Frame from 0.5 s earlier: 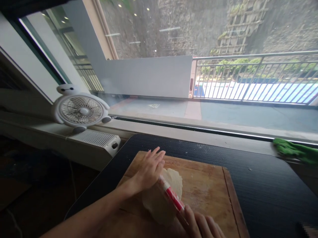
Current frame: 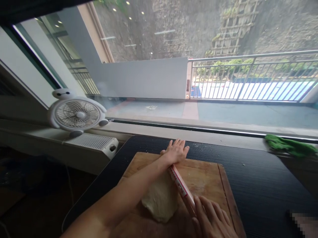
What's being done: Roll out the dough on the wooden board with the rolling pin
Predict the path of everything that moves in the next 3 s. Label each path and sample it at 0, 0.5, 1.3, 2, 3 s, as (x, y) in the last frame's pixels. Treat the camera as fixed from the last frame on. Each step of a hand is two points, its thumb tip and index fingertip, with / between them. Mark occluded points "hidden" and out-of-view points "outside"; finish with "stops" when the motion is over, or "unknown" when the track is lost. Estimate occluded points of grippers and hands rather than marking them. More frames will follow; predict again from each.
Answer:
wooden rolling pin with label: (181, 184) (174, 191) (176, 191) (174, 194) (176, 187)
left hand: (188, 147)/(184, 141) (167, 162)/(168, 154) (172, 163)/(173, 154) (161, 176)/(165, 166) (174, 159)/(173, 152)

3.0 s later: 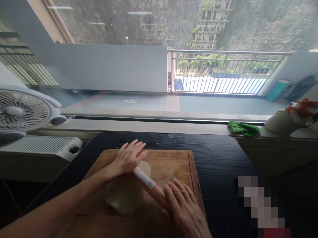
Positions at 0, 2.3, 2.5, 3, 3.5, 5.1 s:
wooden rolling pin with label: (145, 179) (135, 200) (136, 186) (137, 203) (128, 180) (130, 188)
left hand: (145, 153)/(146, 146) (108, 209)/(111, 185) (117, 183)/(120, 166) (109, 225)/(118, 200) (109, 194)/(114, 182) unknown
right hand: (169, 205)/(166, 188) (160, 205)/(159, 181) (159, 177)/(159, 163) (165, 196)/(162, 173) (130, 152)/(137, 144) (137, 177)/(144, 169)

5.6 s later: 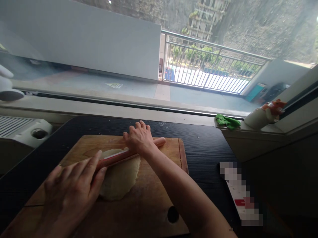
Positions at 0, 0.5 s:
right hand: (124, 133)/(131, 132) (127, 144)/(131, 140)

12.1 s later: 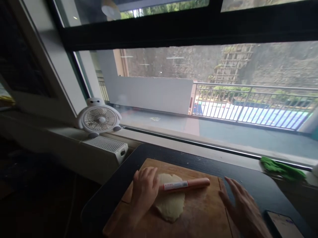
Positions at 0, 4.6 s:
wooden rolling pin with label: (174, 186) (185, 198)
left hand: (157, 175)/(158, 169) (186, 180)/(187, 171)
right hand: (224, 194)/(227, 180) (210, 227)/(206, 208)

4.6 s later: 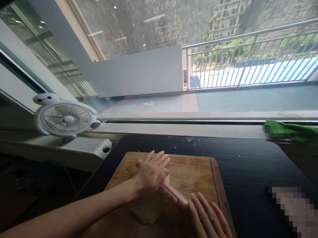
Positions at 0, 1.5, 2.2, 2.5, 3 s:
wooden rolling pin with label: (169, 192) (163, 192) (161, 196) (164, 191) (168, 182)
left hand: (168, 172)/(171, 160) (148, 183)/(155, 167) (145, 191)/(151, 170) (147, 185)/(148, 164) (153, 168)/(157, 156)

